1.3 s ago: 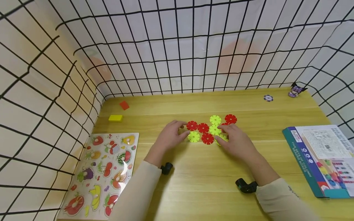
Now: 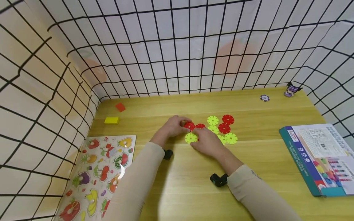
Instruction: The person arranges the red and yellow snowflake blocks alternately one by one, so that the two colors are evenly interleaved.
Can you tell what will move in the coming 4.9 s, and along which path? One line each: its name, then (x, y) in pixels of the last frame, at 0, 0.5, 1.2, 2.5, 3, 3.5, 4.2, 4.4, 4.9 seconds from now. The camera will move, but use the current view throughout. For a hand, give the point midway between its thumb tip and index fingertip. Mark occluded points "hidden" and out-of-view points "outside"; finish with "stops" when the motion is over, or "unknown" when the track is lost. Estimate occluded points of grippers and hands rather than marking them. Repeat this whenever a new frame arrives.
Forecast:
red snowflake block: (189, 126) (189, 126) (187, 128) (160, 162) (149, 161) stops
yellow snowflake block: (191, 138) (193, 138) (198, 141) (183, 157) (175, 164) (167, 162) (164, 159) stops
left hand: (193, 126) (192, 126) (191, 126) (164, 158) (153, 159) stops
right hand: (193, 137) (194, 138) (199, 139) (185, 155) (176, 161) (169, 159) (168, 156) (168, 157) (171, 157)

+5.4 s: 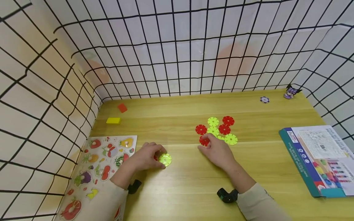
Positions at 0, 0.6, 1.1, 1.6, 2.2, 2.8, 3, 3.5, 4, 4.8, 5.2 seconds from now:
red snowflake block: (205, 141) (206, 141) (202, 144) (185, 154) (178, 160) stops
yellow snowflake block: (220, 138) (220, 138) (220, 138) (220, 138) (220, 138) (220, 138) (220, 138) (220, 138) (220, 140) (219, 145) (214, 146)
left hand: (168, 160) (168, 160) (168, 160) (168, 160) (168, 160) (169, 160) (174, 160) (182, 160) stops
right hand: (202, 143) (207, 141) (204, 143) (187, 151) (180, 158) (181, 157) (185, 154) (213, 142) (220, 140) (220, 142) (218, 142)

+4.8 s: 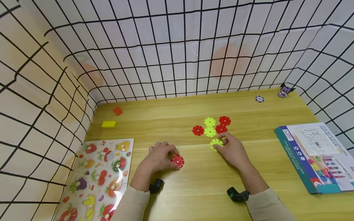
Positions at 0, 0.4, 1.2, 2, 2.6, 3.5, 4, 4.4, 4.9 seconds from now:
yellow snowflake block: (216, 145) (212, 147) (191, 161) stops
red snowflake block: (221, 129) (221, 129) (221, 129) (221, 129) (221, 129) (222, 130) (211, 149) (205, 160) (205, 160)
left hand: (181, 162) (181, 162) (181, 162) (185, 160) (197, 162) stops
right hand: (218, 142) (215, 143) (195, 158) (197, 155) (225, 130) (226, 127) (214, 146) (209, 157) (209, 157)

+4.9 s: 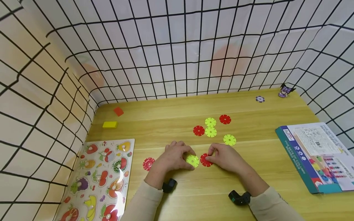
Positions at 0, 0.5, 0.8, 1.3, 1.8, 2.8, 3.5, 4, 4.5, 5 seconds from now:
yellow snowflake block: (230, 140) (230, 140) (230, 140) (230, 140) (227, 149) (221, 159) (222, 159) stops
left hand: (197, 162) (205, 161) (209, 161) (208, 160) (209, 160) (209, 161) (220, 160) (217, 161) (219, 160) (223, 161)
right hand: (210, 157) (225, 143) (232, 138) (232, 139) (229, 145) (224, 155) (224, 144) (221, 137) (224, 152) (213, 133)

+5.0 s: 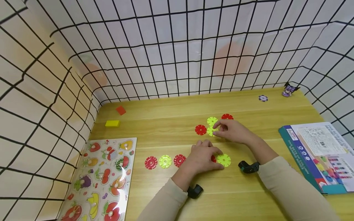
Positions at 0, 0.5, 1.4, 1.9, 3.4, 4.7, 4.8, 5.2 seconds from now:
red snowflake block: (201, 130) (200, 129) (220, 136) (238, 157) (239, 160) stops
yellow snowflake block: (212, 131) (212, 131) (212, 131) (212, 131) (212, 131) (216, 132) (216, 132) (219, 133)
left hand: (225, 160) (225, 160) (225, 160) (225, 160) (242, 160) unknown
right hand: (215, 132) (201, 129) (222, 132) (239, 152) (241, 140) (217, 132) (217, 132) (221, 134)

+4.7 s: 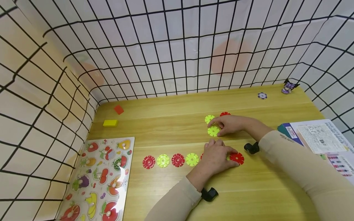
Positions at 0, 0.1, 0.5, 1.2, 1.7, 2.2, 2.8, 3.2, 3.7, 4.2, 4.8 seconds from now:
yellow snowflake block: (213, 131) (214, 131) (217, 132) (229, 126) (251, 146) (252, 159) stops
red snowflake block: (225, 114) (225, 114) (225, 114) (225, 114) (225, 114) (225, 114) (225, 114) (225, 114) (225, 114) (225, 118) (234, 115)
yellow snowflake block: (210, 119) (210, 119) (210, 119) (210, 119) (210, 119) (210, 119) (210, 119) (210, 119) (210, 119) (210, 120) (231, 124)
right hand: (215, 131) (215, 131) (219, 133) (231, 127) (250, 143) (253, 155) (253, 155) (252, 151) (231, 122) (219, 119) (240, 125)

